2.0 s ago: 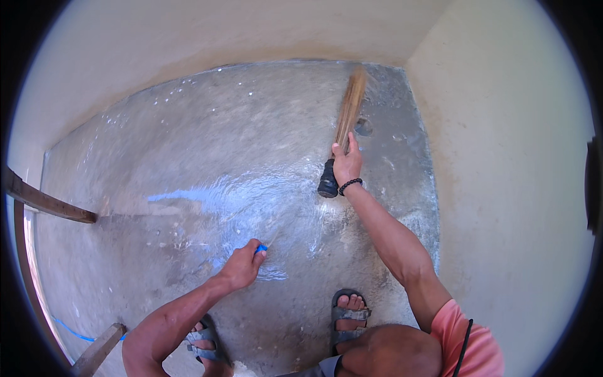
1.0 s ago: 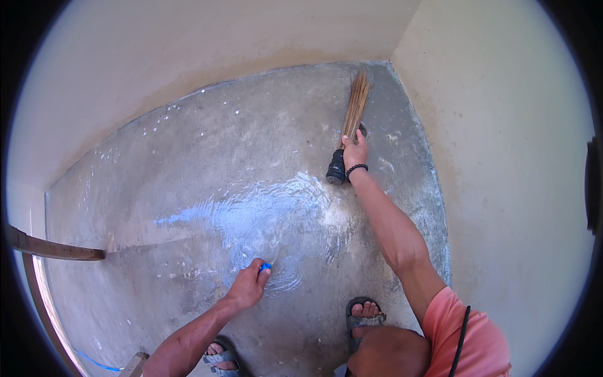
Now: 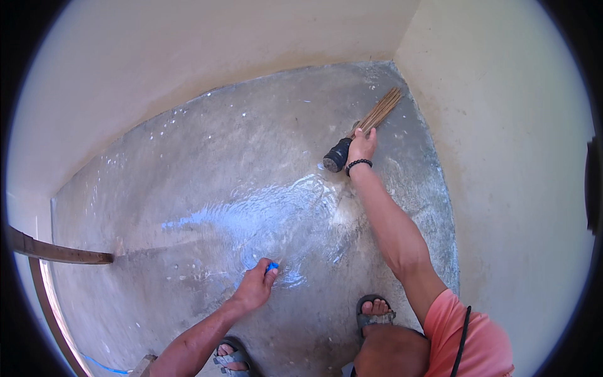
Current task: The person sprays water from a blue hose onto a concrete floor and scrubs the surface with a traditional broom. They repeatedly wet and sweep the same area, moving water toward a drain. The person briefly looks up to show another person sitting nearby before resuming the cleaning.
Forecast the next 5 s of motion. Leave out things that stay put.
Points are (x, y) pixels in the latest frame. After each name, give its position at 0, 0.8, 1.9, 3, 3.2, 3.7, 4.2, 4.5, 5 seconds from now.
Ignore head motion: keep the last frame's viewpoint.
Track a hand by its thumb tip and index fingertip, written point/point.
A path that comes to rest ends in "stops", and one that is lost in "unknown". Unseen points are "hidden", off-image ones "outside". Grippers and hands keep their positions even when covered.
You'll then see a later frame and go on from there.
stick broom with black handle: (365, 127) (347, 171) (387, 189) (399, 219) (408, 210) (426, 179) (432, 148) (410, 171) (401, 174)
blue hose: (117, 371) outside outside (209, 352) (210, 351) (232, 331) (236, 326) (237, 325) (241, 320)
left hand: (275, 271)/(271, 266) (275, 272)/(270, 268) (284, 284)/(277, 282) (292, 286)/(284, 283) (293, 286)/(286, 282) (294, 280)/(286, 277) (295, 279)/(286, 277) (284, 275)/(277, 272) (285, 271)/(277, 268)
right hand: (358, 128)/(372, 128) (345, 200)/(355, 180) (407, 231)/(407, 209) (393, 250)/(407, 232) (400, 243)/(414, 226) (421, 200)/(431, 184) (429, 172)/(436, 153) (427, 204)/(428, 177) (419, 206)/(420, 180)

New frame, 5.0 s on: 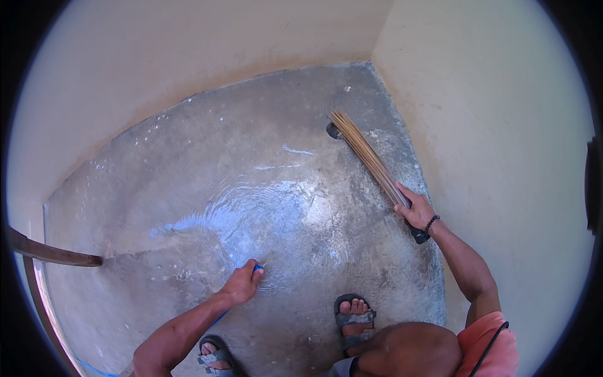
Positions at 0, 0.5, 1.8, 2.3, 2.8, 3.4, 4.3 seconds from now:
stick broom with black handle: (379, 172) (384, 126) (245, 267) (269, 213) (170, 232) (144, 198) (289, 166)
blue hose: (220, 318) (105, 365) (180, 352) (177, 356) (156, 337) (147, 325) (176, 344)
left hand: (262, 270)/(256, 268) (267, 271)/(262, 269) (126, 238)/(131, 258) (137, 237)/(138, 257) (109, 204)/(117, 219) (133, 211)/(142, 231) (196, 250)/(198, 269)
right hand: (398, 205)/(398, 179) (388, 147)/(392, 127) (300, 301)/(285, 274) (280, 249)/(282, 227) (184, 241)/(173, 224) (147, 205)/(145, 188) (285, 184)/(296, 167)

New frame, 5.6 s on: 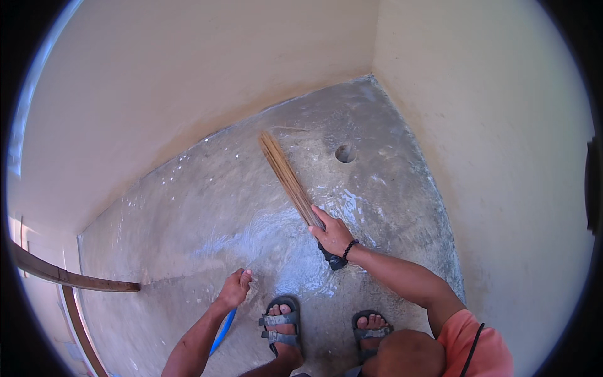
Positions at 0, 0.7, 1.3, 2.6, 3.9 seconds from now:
stick broom with black handle: (300, 198) (286, 182) (326, 179) (381, 151) (412, 162)
blue hose: (222, 334) (216, 336) (222, 332) (219, 334) (131, 368)
right hand: (312, 228)/(315, 207) (296, 204)/(302, 184) (322, 203)/(332, 189) (384, 182)/(398, 159) (425, 182)/(426, 160)

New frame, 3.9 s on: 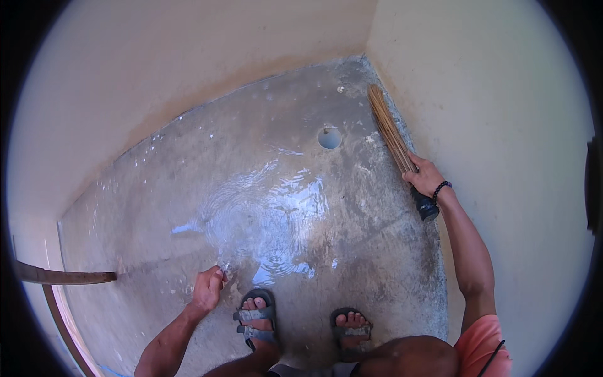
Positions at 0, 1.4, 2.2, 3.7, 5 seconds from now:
stick broom with black handle: (400, 153) (406, 229) (334, 297) (289, 198) (288, 172)
blue hose: (113, 372) outside outside (167, 361) (168, 361)
left hand: (218, 271)/(223, 282) (253, 308)/(254, 314) (262, 324)/(258, 326) (240, 303)/(238, 305) (249, 301)/(243, 302)
right hand: (413, 175)/(415, 152) (392, 275)/(407, 253) (386, 307)/(374, 292) (305, 224)/(306, 200) (285, 197)/(295, 180)

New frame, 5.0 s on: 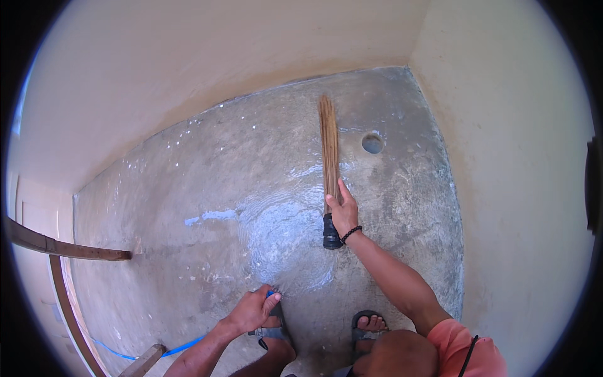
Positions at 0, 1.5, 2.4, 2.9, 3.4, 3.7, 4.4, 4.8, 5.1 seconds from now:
stick broom with black handle: (331, 172) (317, 175) (356, 157) (346, 168) (414, 146) (427, 153) (418, 206) (421, 187) (432, 189)
blue hose: (181, 348) (167, 357) (265, 288) (269, 285) (267, 285) (121, 353) (122, 360) stops
left hand: (279, 296)/(271, 296) (269, 291)/(263, 293) (272, 290)/(265, 293) (276, 289)/(268, 290) (275, 288)/(266, 290) (276, 283)/(268, 285) (281, 281)/(272, 286) stops
right hand: (325, 196)/(336, 181) (317, 208)/(330, 187) (348, 172)/(359, 165) (340, 196)/(354, 180) (413, 179)/(425, 161) (434, 181)/(439, 157) (431, 241)/(436, 213) (432, 222)/(437, 195) (440, 228)/(447, 199)

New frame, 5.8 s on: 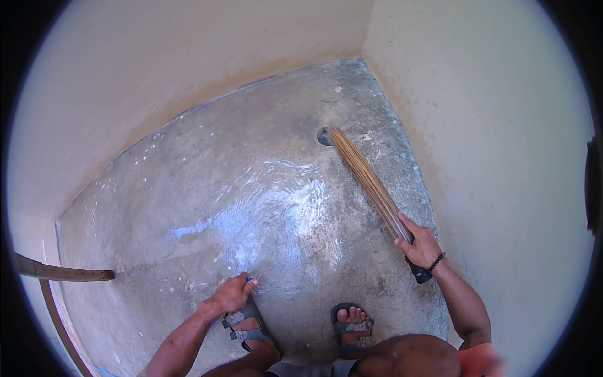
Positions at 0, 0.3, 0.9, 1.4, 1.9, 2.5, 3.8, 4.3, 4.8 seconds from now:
stick broom with black handle: (381, 200) (388, 178) (279, 230) (276, 204) (293, 178) (284, 161) (339, 137) (340, 137) (345, 149)
blue hose: (249, 281) (116, 374) (159, 363) (165, 354) (167, 347) (169, 345) (160, 358) (247, 290) (248, 288)
left hand: (255, 280)/(248, 286) (256, 278)/(249, 282) (249, 294)/(244, 294) (248, 299)/(243, 298) (247, 299)/(244, 299) (250, 296)/(244, 296) (253, 291)/(247, 291) stops
right hand: (399, 239)/(404, 210) (399, 212)/(404, 185) (312, 262)/(307, 236) (297, 242)/(300, 213) (288, 204)/(297, 181) (282, 182)/(293, 164) (334, 154)/(344, 139) (333, 147)/(346, 139) (335, 160)/(350, 155)

